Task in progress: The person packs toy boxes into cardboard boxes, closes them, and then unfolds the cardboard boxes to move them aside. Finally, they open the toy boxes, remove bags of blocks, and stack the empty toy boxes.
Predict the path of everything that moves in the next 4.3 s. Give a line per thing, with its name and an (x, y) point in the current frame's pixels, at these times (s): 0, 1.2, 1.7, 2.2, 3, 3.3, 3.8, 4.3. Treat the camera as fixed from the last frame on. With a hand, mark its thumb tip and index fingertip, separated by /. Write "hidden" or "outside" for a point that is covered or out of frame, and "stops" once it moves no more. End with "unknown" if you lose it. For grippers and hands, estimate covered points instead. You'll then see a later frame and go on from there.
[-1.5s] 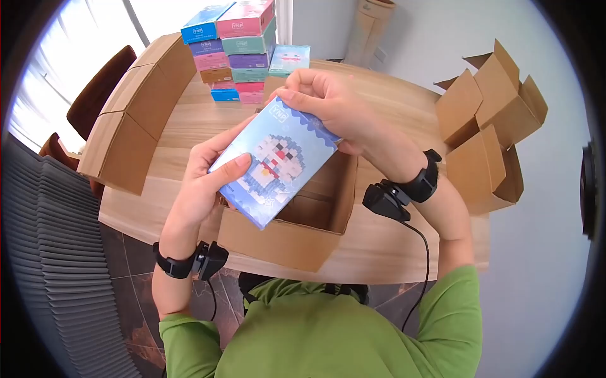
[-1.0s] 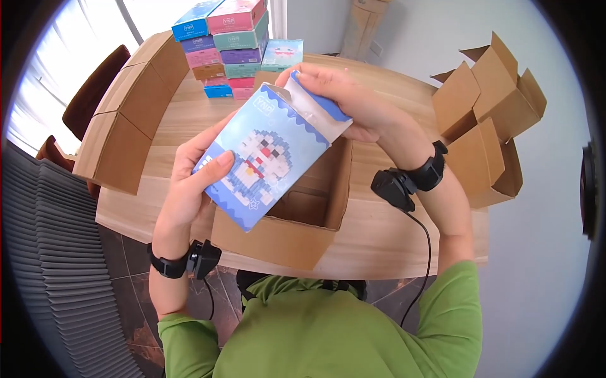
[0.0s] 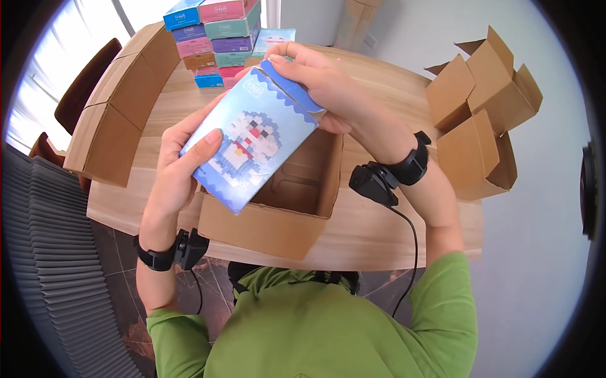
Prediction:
blue Doraemon toy box: (251, 140) (245, 140) (253, 147) (255, 145) (250, 117) (256, 181) (258, 196) (255, 195)
brown cardboard box: (279, 194) (279, 194) (279, 194) (279, 194) (279, 194) (279, 194) (271, 158) (263, 154)
left hand: (220, 132)/(230, 98) (210, 136)/(223, 102) (220, 141)/(235, 106) (219, 136)/(235, 105) (155, 126)/(182, 101) (211, 174)/(218, 148) (255, 225)/(248, 202) (234, 221)/(224, 204)
right hand: (271, 58)/(267, 69) (267, 63)/(266, 79) (265, 61)/(263, 82) (268, 59)/(268, 75) (259, 102)/(253, 61) (259, 179)/(257, 155) (279, 27)/(303, 13) (287, 33)/(296, 33)

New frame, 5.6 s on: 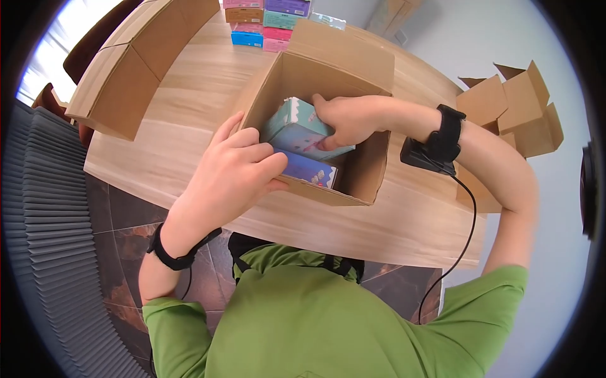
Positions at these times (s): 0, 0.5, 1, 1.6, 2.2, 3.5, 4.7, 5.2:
teal toy box: (301, 130) (294, 140) (326, 150) stops
grey toy box: (328, 21) (328, 21) (328, 21) (336, 29) (382, 54) (351, 110) stops
pink duck toy box: hidden hidden hidden hidden hidden (321, 43) (308, 122) (333, 65)
brown cardboard box: (314, 128) (317, 129) (325, 115) (324, 120) (325, 131) (334, 109) (310, 179) (310, 179)
left hand: (277, 187)/(270, 172) (280, 188)/(260, 173) (278, 188)/(266, 175) (265, 181)/(262, 170) (280, 188)/(265, 172) (268, 178)/(266, 176) (199, 171)/(222, 129) (306, 149)/(272, 12)
right hand: (323, 151)/(318, 109) (333, 165)/(322, 144) (348, 5)/(359, 7) (351, 26)/(350, 28) (386, 33)/(383, 18) (317, 50)/(334, 34) (320, 76)/(361, 77) (378, 38)/(353, 47)

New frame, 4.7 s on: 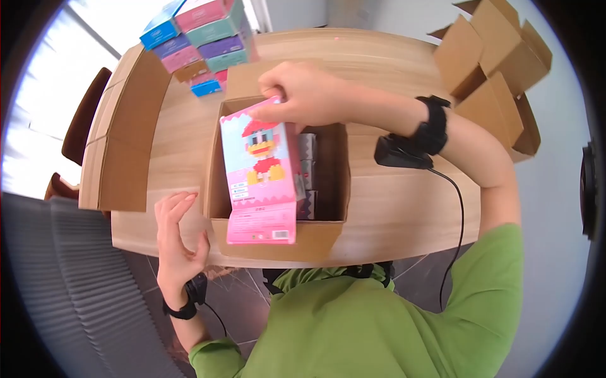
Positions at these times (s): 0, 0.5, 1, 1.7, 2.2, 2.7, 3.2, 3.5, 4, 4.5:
pink duck toy box: (259, 165) (249, 112) (238, 105) (228, 116) (224, 106) (238, 95) (250, 99) (258, 140) (257, 177) (255, 174)
brown cardboard box: (289, 180) (289, 180) (289, 180) (289, 180) (289, 180) (289, 180) (289, 180) (289, 180) (289, 180) (268, 168)
left hand: (194, 233)/(194, 198) (250, 202)/(162, 111) (262, 140)/(171, 67) (268, 154)/(152, 67) (240, 132)/(156, 53) (250, 139)/(158, 50) (262, 162)/(186, 57) (209, 198)/(177, 102) (214, 286)/(216, 251) (236, 269)/(199, 193)
right hand: (254, 118)/(294, 99) (288, 54)/(274, 72) (276, 82)/(254, 109) (267, 88)/(249, 115) (272, 84)/(251, 114) (272, 85)/(249, 115) (278, 88)/(250, 111) (263, 84)/(240, 93) (262, 152)/(267, 126) (297, 63)/(286, 67)

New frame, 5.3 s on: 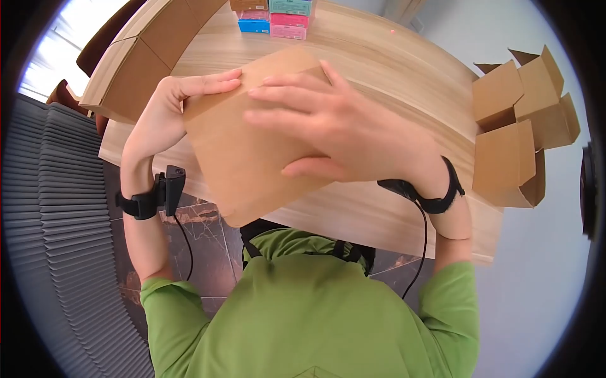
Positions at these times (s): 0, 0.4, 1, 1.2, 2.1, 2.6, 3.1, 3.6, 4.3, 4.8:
brown cardboard box: (260, 137) (267, 135) (265, 154) (261, 154) hidden outside outside stops
brown cardboard box: (546, 99) (546, 99) (546, 99) (546, 99) (546, 99) (546, 99) (546, 99) (543, 104) (539, 75) (328, 128)
left hand: (217, 109)/(238, 77) (219, 108)/(238, 75) (191, 208)/(229, 135) (203, 228)/(216, 130) unknown
right hand: (292, 156)/(258, 116) (293, 185)/(248, 132) (323, 201)/(280, 192) (343, 195)/(311, 161) unknown

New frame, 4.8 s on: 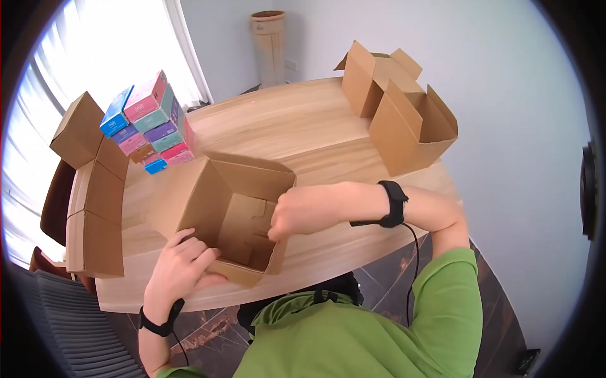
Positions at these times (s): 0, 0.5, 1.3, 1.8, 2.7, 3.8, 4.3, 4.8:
brown cardboard box: (235, 217) (241, 216) (241, 211) (243, 208) (240, 197) stops
pink toy box: (146, 95) (146, 95) (141, 99) (148, 87) (228, 211) (230, 223) stops
teal toy box: (156, 115) (156, 115) (156, 115) (156, 115) (156, 115) (152, 110) (154, 109) (146, 124)
left hand: (223, 281)/(212, 260) (214, 254)/(199, 258) (209, 249)/(203, 256) (211, 248)/(202, 256) (233, 240)/(218, 244) (230, 239)/(219, 246) (232, 240)/(217, 245) (224, 249)/(216, 244)
right hand: (291, 236)/(290, 230) (243, 172)/(242, 160) (132, 100)/(154, 77) (144, 76)/(157, 61) (224, 201)/(207, 191) (149, 108)/(173, 78) (150, 109)/(167, 84) (148, 106)/(151, 109)

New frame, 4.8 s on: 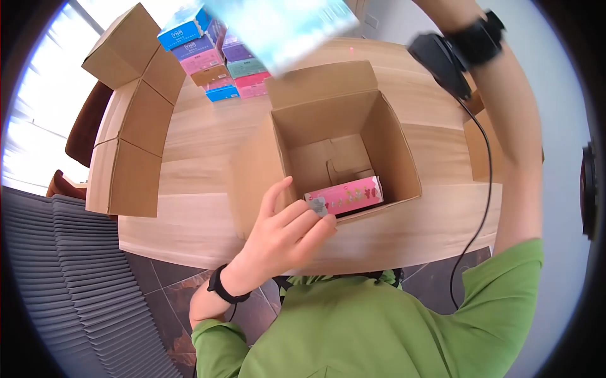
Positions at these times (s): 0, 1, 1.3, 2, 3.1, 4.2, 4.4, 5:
pink toy box: (344, 198) (349, 198) (349, 201) (347, 197) (348, 198) (348, 198) (348, 202) (352, 222)
teal toy box: (282, 26) (335, 174) (330, 176) (333, 171) stops
purple toy box: (238, 50) (238, 50) (238, 50) (238, 50) (284, 48) (325, 148) stops
teal toy box: (246, 67) (246, 67) (246, 67) (246, 67) (246, 67) (246, 67) (246, 67) (249, 54)
left hand: (326, 227)/(324, 222) (333, 223)/(335, 216) (330, 221)/(332, 219) (333, 222)/(329, 218) (325, 218)/(324, 222) (329, 220)/(323, 222) (332, 222)/(325, 220) (332, 221)/(330, 217)
right hand: (296, 1)/(280, 11) (361, 171)/(359, 154) (374, 177)/(357, 166) (272, 9)/(280, 2) (283, 23)/(275, 19) (364, 131)/(335, 120) outside (247, 50)/(265, 36)

